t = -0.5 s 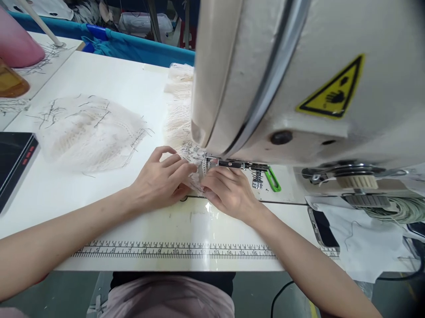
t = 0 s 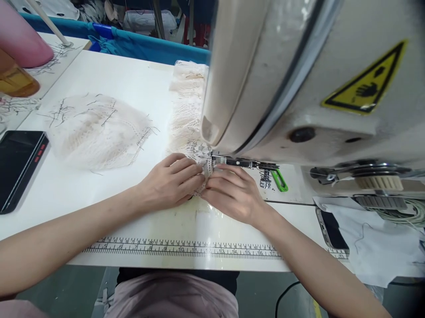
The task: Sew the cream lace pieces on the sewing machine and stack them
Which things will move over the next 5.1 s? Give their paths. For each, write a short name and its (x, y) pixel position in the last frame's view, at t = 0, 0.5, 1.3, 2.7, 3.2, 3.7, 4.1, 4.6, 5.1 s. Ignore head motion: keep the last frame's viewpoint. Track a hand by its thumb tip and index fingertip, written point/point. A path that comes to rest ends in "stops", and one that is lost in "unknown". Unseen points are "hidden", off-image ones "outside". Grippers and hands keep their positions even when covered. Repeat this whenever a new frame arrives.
cream lace piece: (193, 157) (195, 162) (196, 163) (191, 152) (188, 147) (186, 144) (185, 142) stops
left hand: (198, 182)/(203, 179) (195, 185)/(211, 168) (195, 183)/(209, 166) (199, 179)/(203, 176) (199, 177)/(208, 167) stops
right hand: (208, 190)/(204, 195) (208, 191)/(203, 195) (213, 186)/(205, 191) (220, 181)/(210, 183) unknown

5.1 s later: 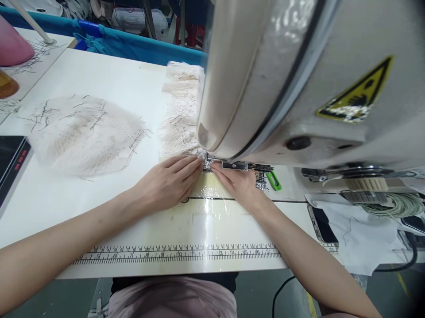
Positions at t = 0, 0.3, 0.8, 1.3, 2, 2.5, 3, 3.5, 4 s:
cream lace piece: (86, 135) (86, 135) (86, 135) (86, 135) (86, 135) (86, 135) (91, 130) (67, 170) (199, 203)
left hand: (195, 180)/(205, 170) (195, 179)/(207, 166) (195, 179)/(206, 165) (194, 178)/(204, 163) (186, 166)/(183, 158) (110, 148)/(117, 154) (99, 143)/(104, 144) (45, 119)/(33, 110) (209, 187)/(213, 174)
right hand: (216, 172)/(211, 166) (212, 178)/(208, 167) (211, 180)/(207, 168) (211, 177)/(210, 166) (228, 176)/(218, 168) (228, 173)/(218, 168) (227, 174)/(216, 167) (224, 171)/(217, 163) (230, 172)/(217, 166)

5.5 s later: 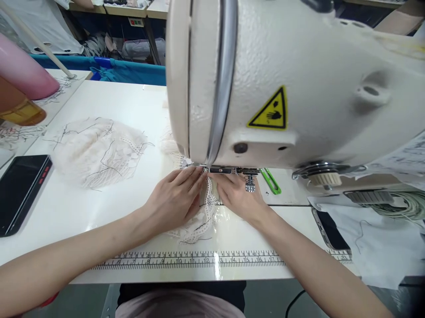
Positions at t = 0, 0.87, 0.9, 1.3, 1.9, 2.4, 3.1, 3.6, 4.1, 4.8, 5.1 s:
cream lace piece: (191, 205) (197, 192) (196, 191) (188, 182) (185, 181) (186, 181) (179, 176) (181, 170) stops
left hand: (202, 194)/(207, 175) (196, 211)/(192, 197) (197, 211)/(194, 198) (192, 197)/(197, 202) (193, 204)/(203, 194) (194, 201)/(206, 191) (186, 196)/(196, 191) (182, 190)/(194, 184) (193, 192)/(203, 177) (197, 191)/(205, 176) (195, 191)/(204, 184)
right hand: (223, 180)/(209, 174) (212, 198)/(210, 197) (212, 198)/(209, 198) (210, 202)/(206, 197) (211, 197)/(205, 197) (213, 192)/(208, 191) (208, 192)/(199, 193) (209, 186)/(200, 189) (214, 184)/(205, 186) (214, 179)/(209, 177) (215, 179)/(207, 177)

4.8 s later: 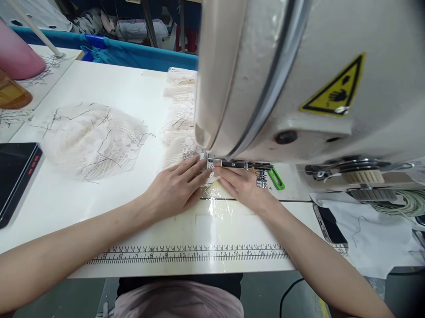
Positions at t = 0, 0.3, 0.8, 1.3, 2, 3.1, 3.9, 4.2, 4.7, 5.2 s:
left hand: (202, 186)/(210, 170) (200, 185)/(209, 178) (195, 182)/(205, 175) (190, 184)/(207, 172) (194, 186)/(206, 171) (201, 186)/(212, 176) (198, 182)/(204, 170) stops
right hand: (220, 173)/(214, 171) (221, 173)/(212, 171) (214, 177)/(207, 176) (212, 183)/(204, 186) (216, 182)/(208, 186) (219, 176)/(213, 174) (213, 178)/(206, 177) (213, 176)/(206, 176) stops

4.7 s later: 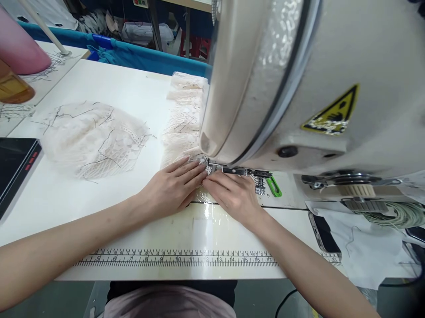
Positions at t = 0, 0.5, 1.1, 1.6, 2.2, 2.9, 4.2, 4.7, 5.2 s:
left hand: (198, 186)/(208, 174) (199, 186)/(208, 173) (199, 186)/(209, 174) (199, 185)/(207, 171) (198, 188)/(207, 173) (199, 186)/(206, 170) (126, 160)/(125, 148) (58, 166)/(69, 159) unknown
right hand: (215, 182)/(207, 184) (216, 181)/(206, 182) (216, 179)/(210, 173) (220, 177)/(214, 169) (212, 186)/(209, 176) (210, 187)/(206, 171) unknown

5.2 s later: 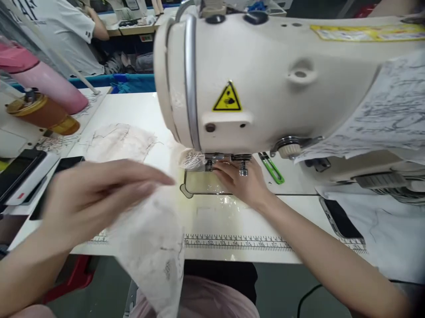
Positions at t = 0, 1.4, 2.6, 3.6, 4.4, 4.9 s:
cream lace piece: hidden (191, 195) (190, 188) (194, 176) stops
right hand: (217, 169)/(216, 166) (228, 173)/(217, 174) (222, 174)/(213, 171) (215, 180)/(206, 175) (214, 177)/(207, 182) (217, 176)/(211, 178)

